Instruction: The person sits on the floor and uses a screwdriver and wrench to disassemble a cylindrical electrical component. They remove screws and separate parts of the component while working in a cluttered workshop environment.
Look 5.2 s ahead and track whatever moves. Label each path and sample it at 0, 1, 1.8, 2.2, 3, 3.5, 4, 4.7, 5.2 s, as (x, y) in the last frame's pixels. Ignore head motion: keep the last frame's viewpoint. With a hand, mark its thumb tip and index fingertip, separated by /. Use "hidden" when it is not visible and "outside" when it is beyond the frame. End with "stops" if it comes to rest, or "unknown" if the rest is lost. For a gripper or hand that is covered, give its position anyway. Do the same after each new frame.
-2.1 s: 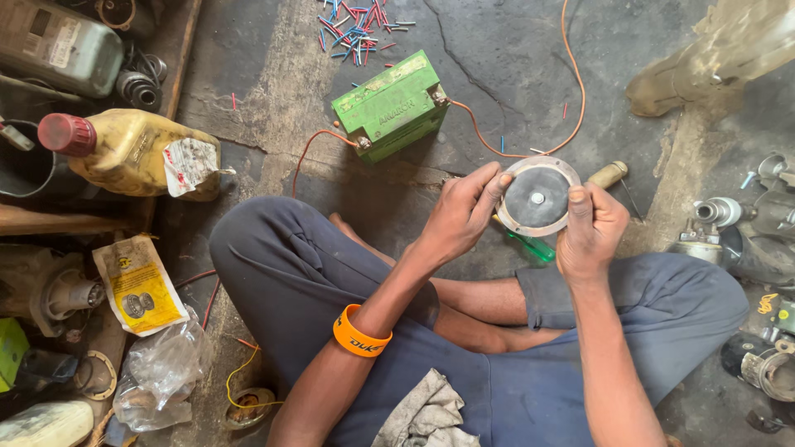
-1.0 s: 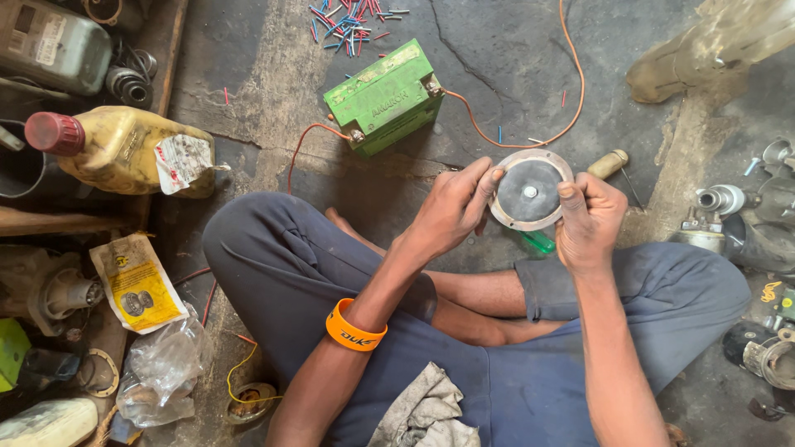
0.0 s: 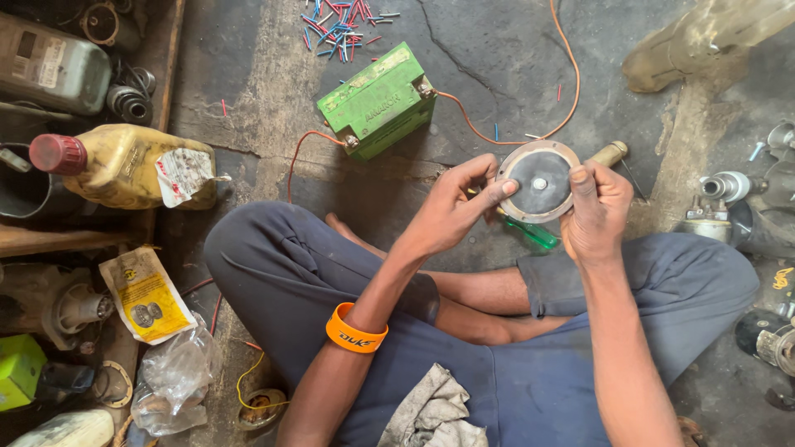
silver-rimmed disc horn: (539, 183) (524, 185) (522, 184) (518, 182) (506, 181) (522, 161) (533, 138) (500, 156) (500, 156)
black and brass horn with bracket: (65, 379) (65, 379) (65, 379) (65, 379) (65, 379) hidden hidden hidden (68, 423)
left hand: (514, 186)/(483, 197) (506, 185)/(520, 169) (508, 189)/(520, 158) (504, 187)/(516, 155) (491, 184)/(499, 171) (505, 173)/(497, 161) (527, 159)/(519, 156) (63, 407)/(29, 426) (77, 429)/outside
right hand: (583, 173)/(576, 196) (563, 170)/(563, 198) (551, 185)/(560, 190) (547, 182)/(551, 187) (535, 174)/(530, 182) (551, 150)/(557, 166) (550, 146)/(549, 150) (580, 134)/(575, 150) (534, 161)/(534, 164)

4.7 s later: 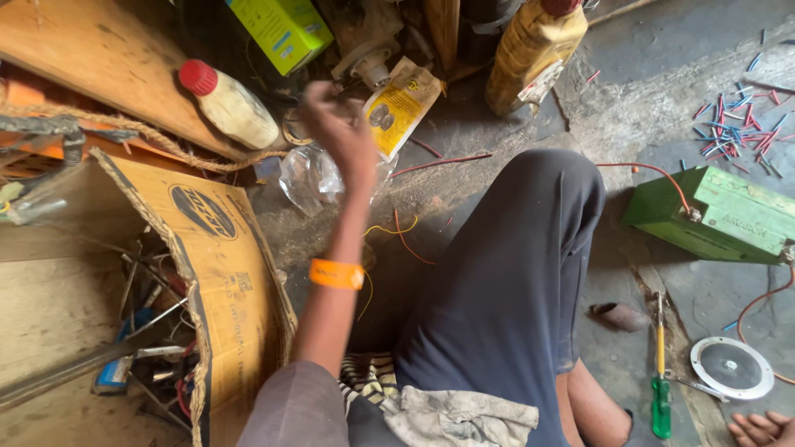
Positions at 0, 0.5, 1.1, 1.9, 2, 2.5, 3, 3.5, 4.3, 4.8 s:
black and brass horn with bracket: hidden (309, 96) (420, 116) (632, 383) (632, 381) (648, 399) (676, 446) (678, 440) (679, 436) outside
green-handled screwdriver: (660, 366) (660, 366) (660, 366) (681, 357) (682, 359) (689, 378) (671, 368) stops
left hand: (349, 93)/(324, 74) (301, 104)/(274, 79) (398, 126)/(394, 73) (628, 379)/(651, 373) (631, 374)/(651, 364) (641, 399)/(670, 386) outside/(726, 436) (668, 351)/(677, 342) (408, 104)/(418, 81) (318, 60)/(292, 7)
right hand: (762, 415)/(738, 416) (776, 401)/(766, 400) (699, 365)/(696, 365) (653, 394)/(671, 397) (656, 394)/(669, 398) (677, 406)/(692, 408) (714, 422)/(655, 397) (725, 409)/(698, 387) (704, 408)/(687, 390) (701, 414)/(686, 399)

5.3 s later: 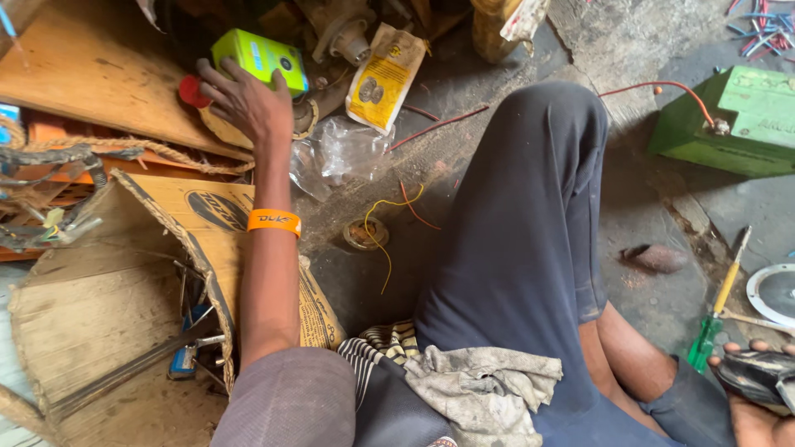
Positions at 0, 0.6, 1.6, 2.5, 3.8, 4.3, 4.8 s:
black and brass horn with bracket: (758, 377) (742, 375) hidden (729, 286) (732, 287) (754, 269) (723, 252)
small steel wrench: (758, 322) (758, 322) (758, 322) (758, 322) (710, 356) (755, 392) (699, 357)
lime green carton: (261, 63) (355, 99) stops
left hand: (279, 69)/(215, 52) (566, 93)/(559, 83) (682, 265)/(721, 245) (771, 234)/(767, 243) (777, 241)/outside (770, 229)/(786, 255) (719, 214)/(752, 269)
right hand: outside/(785, 361) outside/(773, 362) outside/(779, 362) (700, 358)/(723, 358) (718, 369)/(729, 368) (783, 379)/(766, 359) (734, 357)/(715, 339)

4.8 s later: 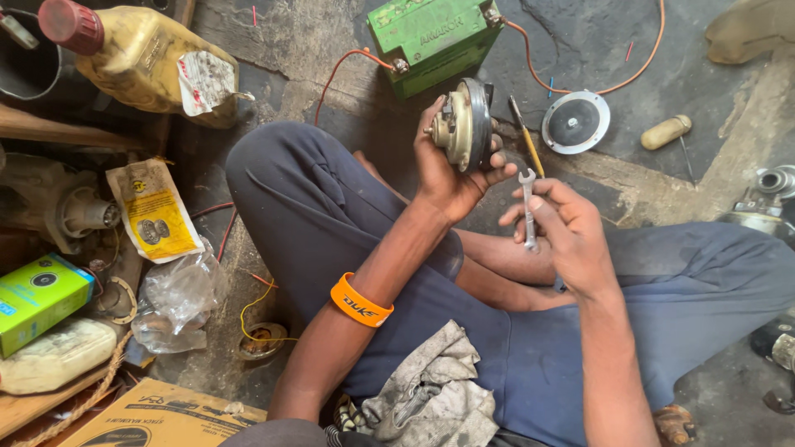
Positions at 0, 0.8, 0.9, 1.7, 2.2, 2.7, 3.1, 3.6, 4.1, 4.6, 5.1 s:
black and brass horn with bracket: (463, 124) (506, 136) (506, 137) (510, 143) (512, 143) (518, 150) (515, 148) (512, 150) stops
small steel wrench: (528, 210) (528, 202) (530, 200) (526, 204) (536, 203) (552, 205) (554, 193) (570, 187) stops
left hand: (434, 98)/(489, 120) (493, 119)/(525, 122) (495, 121)/(522, 124) (508, 133)/(519, 136) (513, 134)/(521, 138) (530, 137)/(527, 131) (521, 133)/(526, 138) (518, 137)/(522, 137) (511, 136)/(518, 141) (513, 134)/(516, 135) (506, 130)/(516, 144)
right hand: (534, 199)/(517, 193) (529, 190)/(521, 187) (530, 190)/(522, 185) (531, 193)/(519, 195) (539, 189)/(523, 192) (546, 192)/(531, 199) (555, 189)/(544, 190) (532, 185)/(540, 185) (529, 186)/(539, 178) (533, 184)/(536, 183) (551, 186)/(550, 175)

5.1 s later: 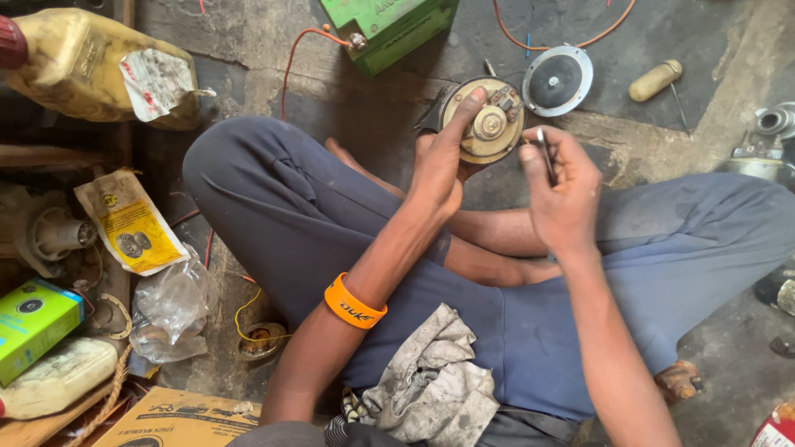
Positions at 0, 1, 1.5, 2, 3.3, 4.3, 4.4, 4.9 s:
black and brass horn with bracket: (481, 120) (468, 122) (479, 107) (496, 114) (498, 111) (507, 105) (507, 109) (491, 91)
small steel wrench: (545, 155) (504, 154) (514, 149) (543, 144) (552, 115) (547, 111) (551, 115) (532, 51)
left hand: (475, 98)/(491, 110) (478, 118)/(433, 120) (472, 153)/(465, 79) (489, 150)/(518, 116) (496, 137)/(520, 96) (498, 129)/(524, 93) (495, 127)/(523, 96) (504, 106)/(500, 69)
right hand: (529, 153)/(527, 142) (502, 156)/(500, 149) (511, 157)/(506, 134) (537, 148)/(533, 132) (537, 117)/(537, 102) (536, 110)/(547, 100) (533, 111)/(544, 102) (562, 120)/(587, 108)

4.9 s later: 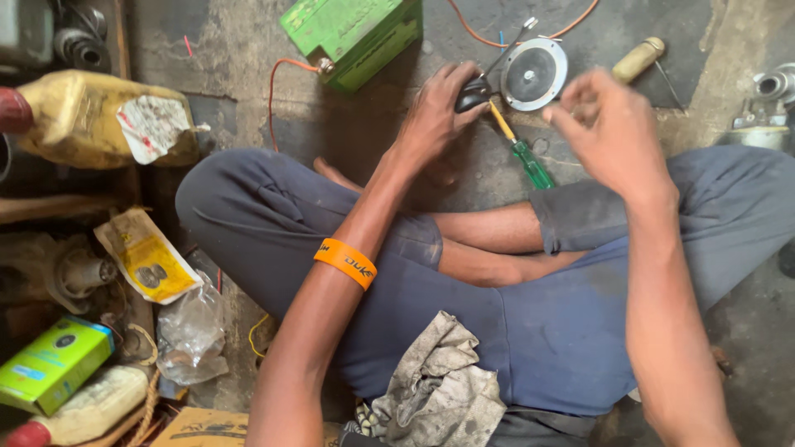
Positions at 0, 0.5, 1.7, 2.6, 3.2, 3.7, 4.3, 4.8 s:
black and brass horn with bracket: (472, 93) (461, 82) (463, 86) (465, 95) (478, 99) (475, 98) (487, 113) (529, 174)
green-handled screwdriver: (515, 144) (513, 120) (516, 150) (517, 167) (516, 146) (503, 153) (525, 184) (582, 243)
small steel wrench: (508, 48) (477, 30) (483, 28) (497, 43) (513, 55) (512, 52) (522, 66) (566, 139)
left hand: (487, 106)/(479, 70) (483, 89)/(464, 67) (480, 93)/(467, 67) (482, 105)/(470, 71) (474, 123)/(484, 76) (467, 115)/(477, 59) (497, 130)/(497, 84) (521, 192)/(536, 144)
right hand: (545, 114)/(570, 100) (556, 151)/(553, 158) (565, 170)/(533, 165) (583, 172)/(562, 152) (563, 187)/(550, 167) (542, 186)/(545, 151) (601, 212)/(562, 187) (626, 291)/(603, 262)

